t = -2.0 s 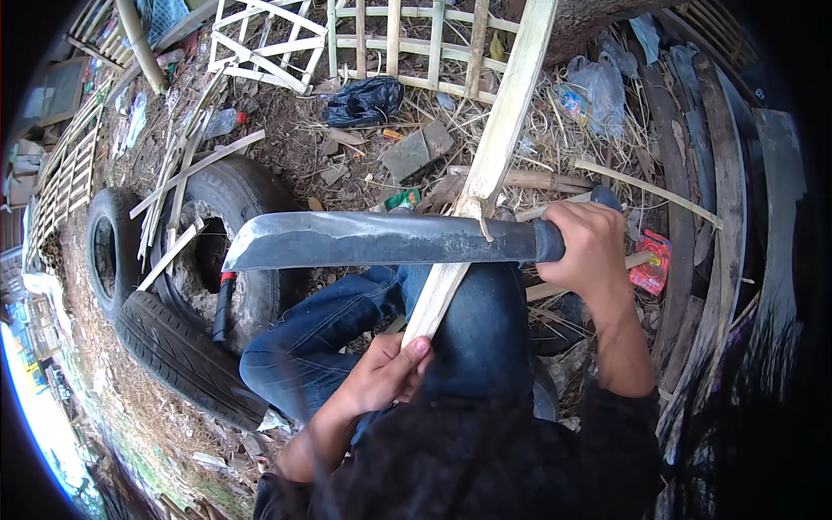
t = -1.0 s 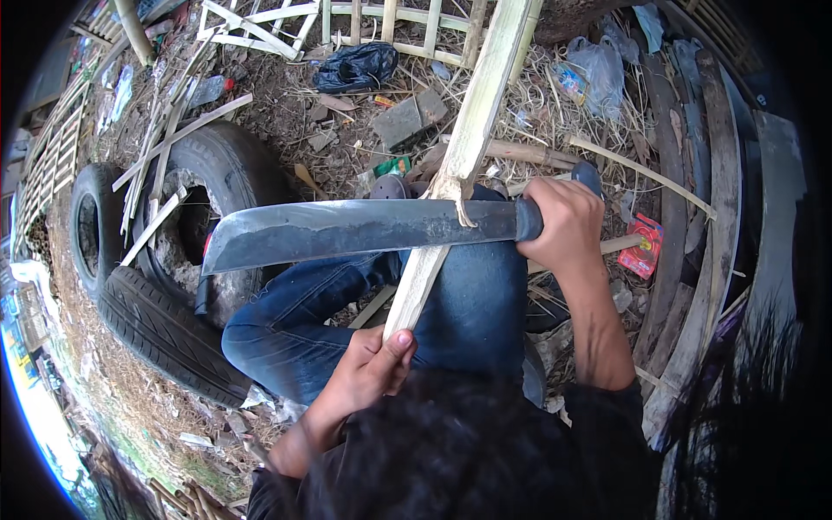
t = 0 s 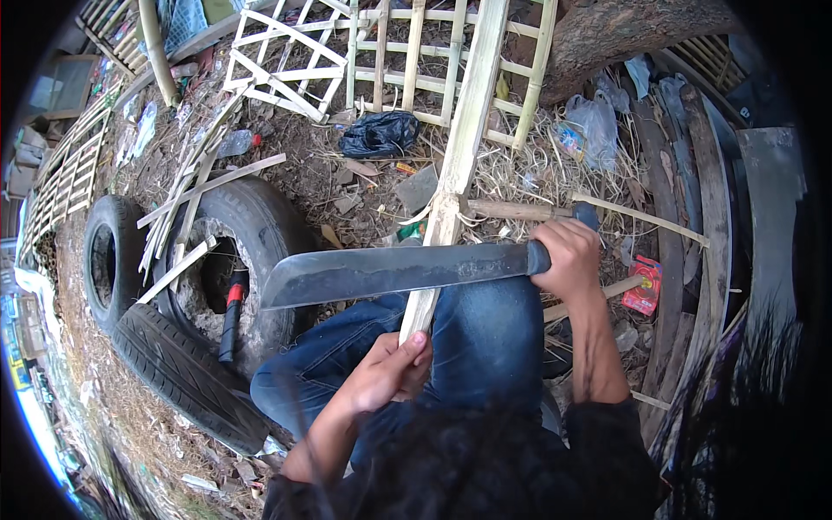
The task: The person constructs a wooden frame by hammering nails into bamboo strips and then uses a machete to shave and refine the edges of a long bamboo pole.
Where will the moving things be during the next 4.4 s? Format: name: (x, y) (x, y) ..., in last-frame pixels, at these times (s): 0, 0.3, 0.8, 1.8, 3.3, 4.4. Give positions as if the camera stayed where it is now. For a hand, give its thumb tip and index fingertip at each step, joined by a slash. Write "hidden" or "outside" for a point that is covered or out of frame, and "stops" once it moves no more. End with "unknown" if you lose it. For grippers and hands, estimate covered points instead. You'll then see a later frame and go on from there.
machete with dark handle: (435, 266) (429, 250) (460, 153) (432, 294) (436, 248) (414, 287)
long pale bamboo strip: (452, 188) (490, 198) (420, 200) (518, 235) (517, 244) (525, 254)
left hand: (418, 329)/(413, 364) (441, 338)/(432, 370) (413, 340)/(417, 369) (462, 367)/(453, 376) (462, 386)/(455, 413) (448, 385)/(438, 392)
right hand: (532, 256)/(537, 239) (524, 252)/(533, 238) (527, 242)/(539, 224) (534, 307)/(545, 282) (538, 289)/(554, 270) (519, 290)/(543, 276)

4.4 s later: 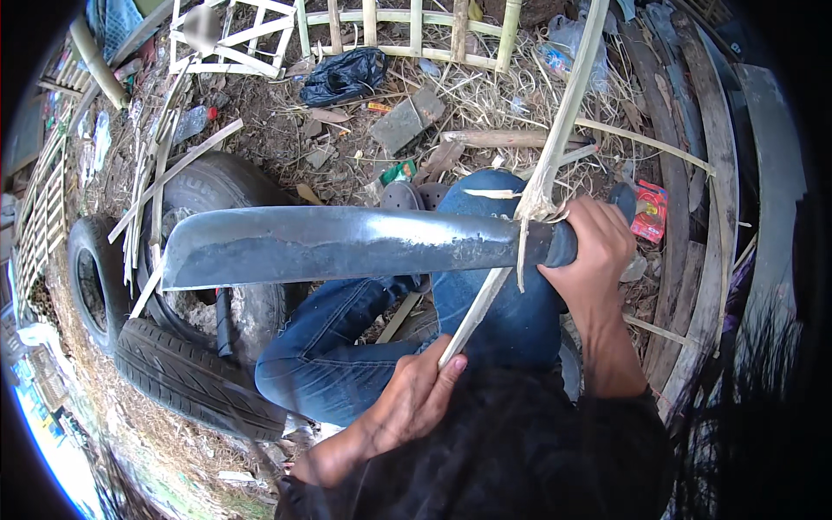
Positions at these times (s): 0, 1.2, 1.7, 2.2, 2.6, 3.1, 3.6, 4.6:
machete with dark handle: (410, 242) (439, 258) (433, 192) (409, 150) (432, 144) (418, 208) (366, 165) (177, 238)
long pale bamboo strip: (539, 188) (485, 144) (543, 168) (469, 131) (511, 105) (487, 124) (463, 104) (213, 183)
left hand: (465, 356)/(455, 363) (449, 305)/(446, 308) (487, 356)/(484, 383) (434, 310)/(434, 323) (455, 297)/(452, 307) (441, 298)/(443, 310) (420, 275)/(436, 256) (404, 297)/(330, 230)
right hand: (537, 233)/(565, 216) (550, 224)/(554, 197) (563, 203)/(580, 196) (558, 210)/(574, 186) (571, 180)/(582, 146) (543, 199)/(546, 172) (522, 202)/(531, 165) (322, 241)/(317, 208)

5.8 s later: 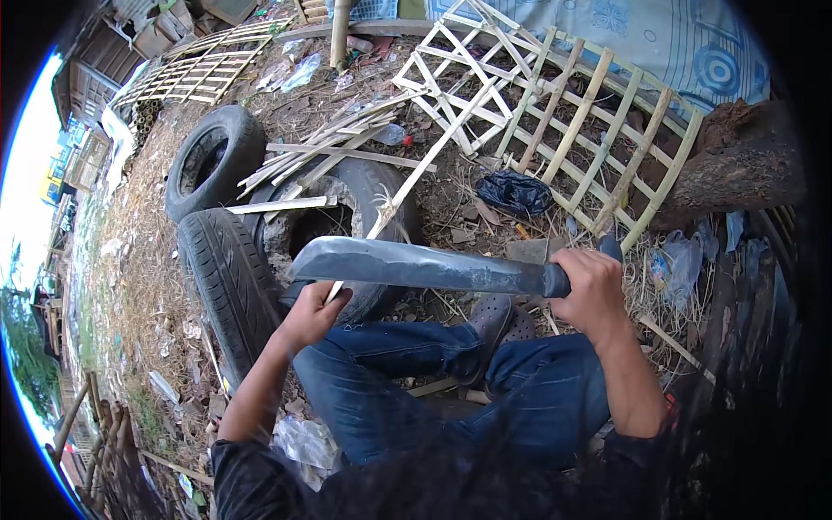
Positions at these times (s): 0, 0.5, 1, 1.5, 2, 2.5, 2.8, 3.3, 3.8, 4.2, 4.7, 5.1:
machete with dark handle: (455, 272) (464, 235) (475, 244) (538, 137) (461, 240) (592, 135) (468, 198) (495, 205) (684, 175) (493, 170) (505, 207) (608, 142)
long pale bamboo strip: (397, 201) (499, 238) (484, 265) (470, 267) (492, 266) (475, 285) (479, 252) (499, 265) (403, 311) (443, 267) (489, 303) (439, 297)
left hand: (349, 295)/(341, 300) (451, 343)/(444, 350) (442, 372)/(439, 374) (425, 369)/(421, 380) (445, 369)/(441, 374) (411, 389)/(400, 390) (425, 357)/(408, 359) (444, 366)/(430, 367) (381, 408)/(368, 401) (411, 374)/(400, 378) (426, 405)/(421, 402) (402, 394)/(397, 400)
right hand: (554, 290)/(557, 266) (549, 274)/(560, 258) (560, 262)/(566, 247) (590, 232)/(597, 232) (544, 269)/(552, 257) (605, 227)/(610, 233) (559, 255)/(566, 244) (576, 246)/(583, 235) (655, 231)/(657, 236) (567, 246)/(574, 238) (581, 247)/(586, 237) (617, 236)/(621, 242)

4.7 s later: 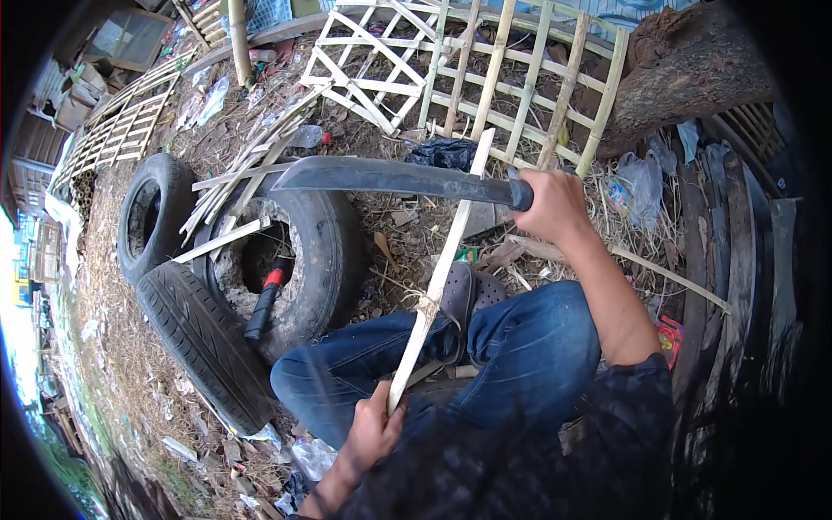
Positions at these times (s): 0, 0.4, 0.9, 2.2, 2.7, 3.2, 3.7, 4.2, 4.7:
machete with dark handle: (426, 181) (525, 82) (459, 102) (389, 262) (391, 256) (413, 224) (504, 79) (392, 175) (407, 209)
long pale bamboo strip: (437, 283) (386, 291) (395, 273) (435, 244) (434, 247) (424, 260) (414, 317) (398, 252) (430, 257)
left hand: (403, 403)/(397, 401) (378, 398)/(375, 404) (394, 392)/(396, 394) (398, 363)/(387, 358) (415, 359)/(404, 360) (410, 369)/(402, 370) (382, 414)/(374, 416) (395, 363)/(391, 370) (425, 372)/(415, 376)
right hand: (519, 199)/(523, 187) (559, 178)/(565, 182) (530, 183)/(538, 180) (483, 252)/(482, 231) (486, 245)/(489, 227) (504, 224)/(504, 207) (567, 169)/(571, 164) (488, 218)/(494, 207) (501, 224)/(503, 210)

